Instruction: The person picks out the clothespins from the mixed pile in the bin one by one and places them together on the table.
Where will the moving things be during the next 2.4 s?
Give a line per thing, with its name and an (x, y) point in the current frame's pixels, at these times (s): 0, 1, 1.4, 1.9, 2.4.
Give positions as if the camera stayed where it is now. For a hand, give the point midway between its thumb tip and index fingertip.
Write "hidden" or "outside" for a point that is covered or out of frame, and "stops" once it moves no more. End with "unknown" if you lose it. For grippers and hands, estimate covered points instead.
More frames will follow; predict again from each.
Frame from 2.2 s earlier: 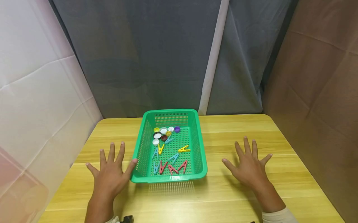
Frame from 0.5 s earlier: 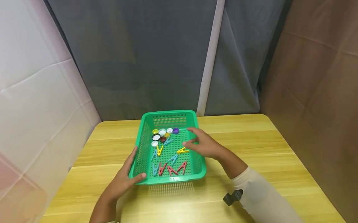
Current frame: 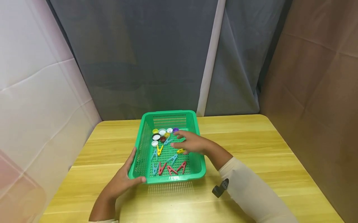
blue clothespin: (173, 159) hidden hidden (168, 156) (168, 152)
right hand: (164, 139) (155, 159) (155, 160) (158, 156) (157, 153)

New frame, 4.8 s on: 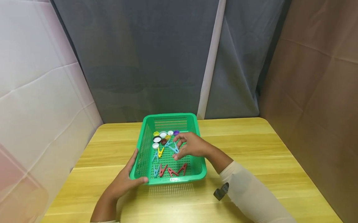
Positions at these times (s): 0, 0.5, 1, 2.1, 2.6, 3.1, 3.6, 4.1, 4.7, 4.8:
blue clothespin: (175, 149) (182, 143) (198, 135) (211, 135) (211, 142) (209, 146) (208, 147) stops
right hand: (167, 150) (174, 144) (188, 136) (203, 135) (203, 141) (201, 145) stops

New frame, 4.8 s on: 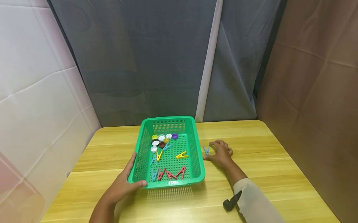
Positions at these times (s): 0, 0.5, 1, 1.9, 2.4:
right hand: (199, 149) (200, 145) (198, 138) (186, 118) (177, 115)

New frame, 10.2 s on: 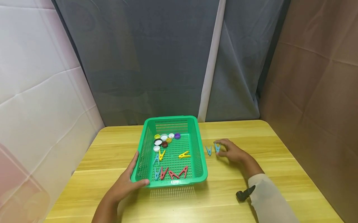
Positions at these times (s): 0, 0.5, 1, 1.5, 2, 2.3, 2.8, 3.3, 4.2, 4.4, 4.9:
right hand: (207, 147) (206, 149) (206, 150) (206, 149) (206, 149) (206, 149) (206, 150) (207, 147) (202, 136) (199, 134) (183, 133)

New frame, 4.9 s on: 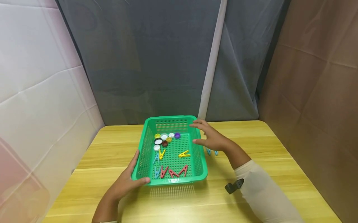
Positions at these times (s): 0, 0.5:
right hand: (184, 133) (166, 143)

